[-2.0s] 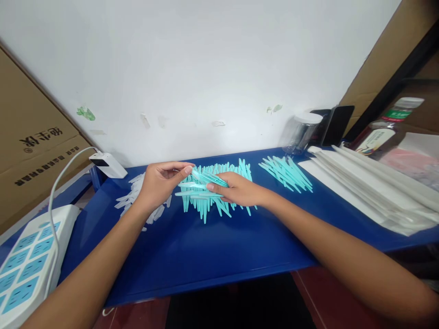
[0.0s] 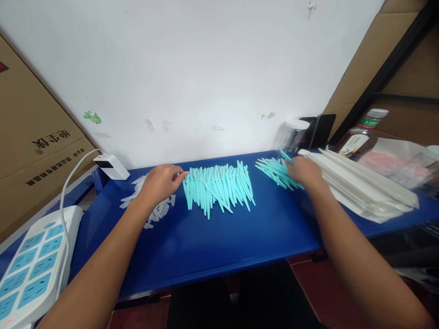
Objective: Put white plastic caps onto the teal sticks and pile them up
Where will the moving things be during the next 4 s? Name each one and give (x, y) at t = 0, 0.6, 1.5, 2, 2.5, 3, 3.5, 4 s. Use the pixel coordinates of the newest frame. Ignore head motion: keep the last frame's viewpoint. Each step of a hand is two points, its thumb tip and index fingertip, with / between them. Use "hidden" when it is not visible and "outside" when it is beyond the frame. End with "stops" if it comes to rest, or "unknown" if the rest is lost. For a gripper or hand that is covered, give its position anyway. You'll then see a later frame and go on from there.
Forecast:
bunch of teal sticks: (286, 159) (291, 156) (233, 156) stops
left hand: (187, 174)/(182, 180) (186, 173)/(181, 179) (163, 183)/(157, 184) (178, 196)/(170, 179) (179, 178)/(173, 178) (182, 175)/(172, 187) (140, 162)/(142, 169) (156, 165)/(151, 173)
right hand: (286, 162)/(291, 168) (285, 160)/(285, 167) (230, 158)/(230, 169) (230, 159)/(235, 166) (231, 157)/(234, 165) (231, 158)/(231, 167) stops

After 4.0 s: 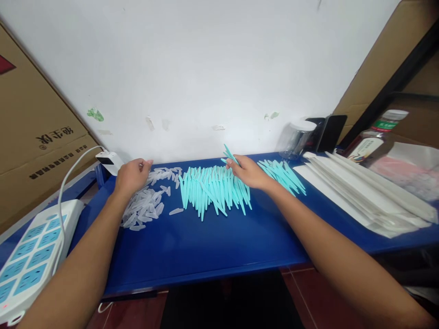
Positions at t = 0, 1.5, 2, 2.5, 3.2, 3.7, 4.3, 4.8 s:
bunch of teal sticks: (230, 157) (225, 171) (222, 175) (220, 177) (211, 182) (211, 189) (214, 173) (213, 172)
white plastic cap: hidden hidden hidden (190, 171) (194, 177) (202, 187) hidden hidden
left hand: (154, 163)/(149, 170) (158, 161)/(157, 165) (181, 160)/(183, 175) (189, 168)/(194, 174) (195, 177)/(192, 184) (203, 187)/(201, 191) (195, 176)/(199, 174) (196, 175)/(201, 182)
right hand: (227, 159)/(228, 169) (223, 172)/(228, 175) (218, 169)/(228, 185) (217, 171)/(221, 185) (215, 184)/(225, 192) (211, 189)/(227, 198) (218, 172)/(224, 183) (218, 173)/(222, 183)

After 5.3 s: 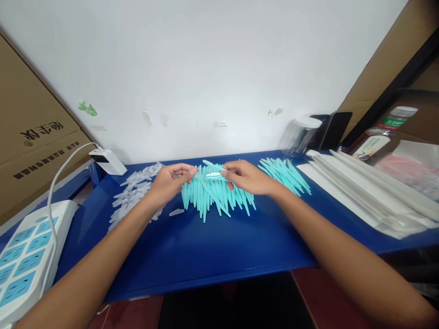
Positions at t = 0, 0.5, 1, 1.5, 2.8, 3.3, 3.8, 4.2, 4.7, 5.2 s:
bunch of teal sticks: (216, 172) (215, 174) (216, 173) (216, 170) (211, 176) (212, 177) (217, 167) (223, 162) (218, 166) (217, 167)
left hand: (199, 171)/(199, 173) (202, 177)/(203, 170) (202, 177)/(199, 175) (201, 175)/(199, 173) (207, 180)/(195, 192) (204, 179)/(205, 188) (192, 175)/(202, 175) (199, 178)/(204, 174) (198, 170)/(202, 177) (202, 172)/(204, 175)
right hand: (221, 173)/(225, 183) (221, 175)/(224, 184) (221, 174)/(227, 185) (222, 172)/(229, 183) (218, 177)/(225, 186) (218, 176)/(224, 184) (223, 168)/(229, 177) (227, 163)/(232, 173) (224, 167)/(230, 176) (224, 168)/(229, 177)

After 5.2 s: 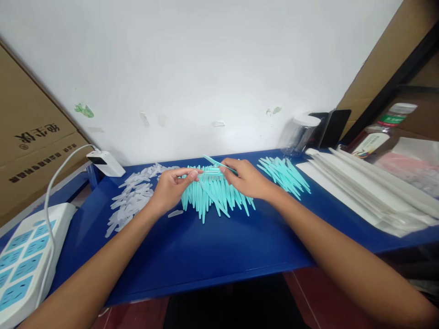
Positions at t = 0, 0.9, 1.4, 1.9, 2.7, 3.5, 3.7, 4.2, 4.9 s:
white plastic cap: hidden hidden hidden hidden hidden hidden hidden (186, 173) (195, 172)
left hand: (199, 173)/(201, 175) (202, 179)/(200, 175) (204, 179)/(201, 177) (195, 179)/(201, 171) (188, 169)/(185, 165) (194, 179)/(191, 173) (194, 175)/(193, 171) (189, 165)/(187, 171) (197, 170)/(193, 173)
right hand: (221, 168)/(226, 177) (219, 171)/(226, 181) (219, 170)/(224, 180) (222, 165)/(225, 175) (222, 169)/(221, 172) (223, 169)/(222, 172) (223, 168)/(222, 172) (222, 171)/(220, 175) (219, 176)/(217, 180)

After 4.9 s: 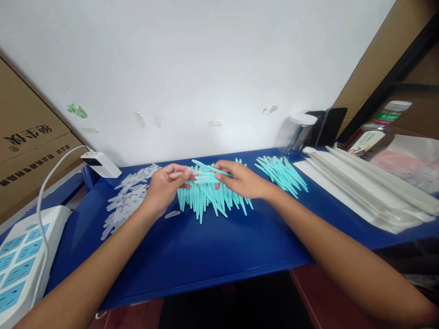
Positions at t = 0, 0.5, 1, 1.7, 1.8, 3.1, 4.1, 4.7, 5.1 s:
bunch of teal sticks: (208, 175) (207, 174) (207, 182) (280, 153) (280, 157) hidden hidden hidden hidden
bunch of teal sticks: hidden hidden hidden (242, 184) (242, 184) (235, 184) (222, 156) (228, 149) (224, 154)
single teal stick: hidden hidden hidden hidden hidden hidden (217, 172) (192, 166) (180, 192)
left hand: (194, 170)/(190, 173) (196, 174)/(193, 174) (202, 182)/(200, 182) (193, 176)/(195, 178) (191, 176)/(193, 177) (183, 214)/(174, 214) (189, 171)/(195, 180) (200, 179)/(194, 188) unknown
right hand: (217, 176)/(215, 180) (216, 177)/(214, 180) (211, 185)/(207, 181) (276, 151)/(283, 157) (278, 158)/(286, 160) (229, 183)/(238, 188) (222, 164)/(226, 172) (225, 157)/(228, 164) (226, 162)/(230, 170)

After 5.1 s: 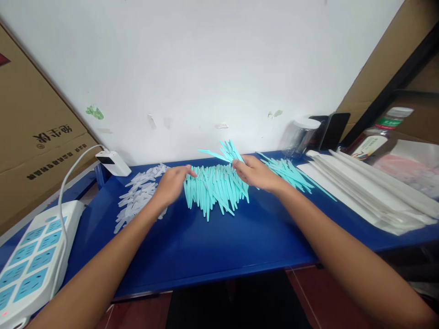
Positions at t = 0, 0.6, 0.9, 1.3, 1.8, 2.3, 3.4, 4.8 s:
bunch of teal sticks: (232, 154) (228, 161) (229, 160) (227, 162) (228, 161) (230, 163) (221, 170) (217, 174)
right hand: (232, 162)/(236, 169) (231, 168)/(240, 174) (231, 167)/(241, 174) (230, 170)/(240, 177) (230, 168)/(241, 175) (231, 168)/(241, 175) (224, 177)/(232, 184) (219, 183)/(227, 189)

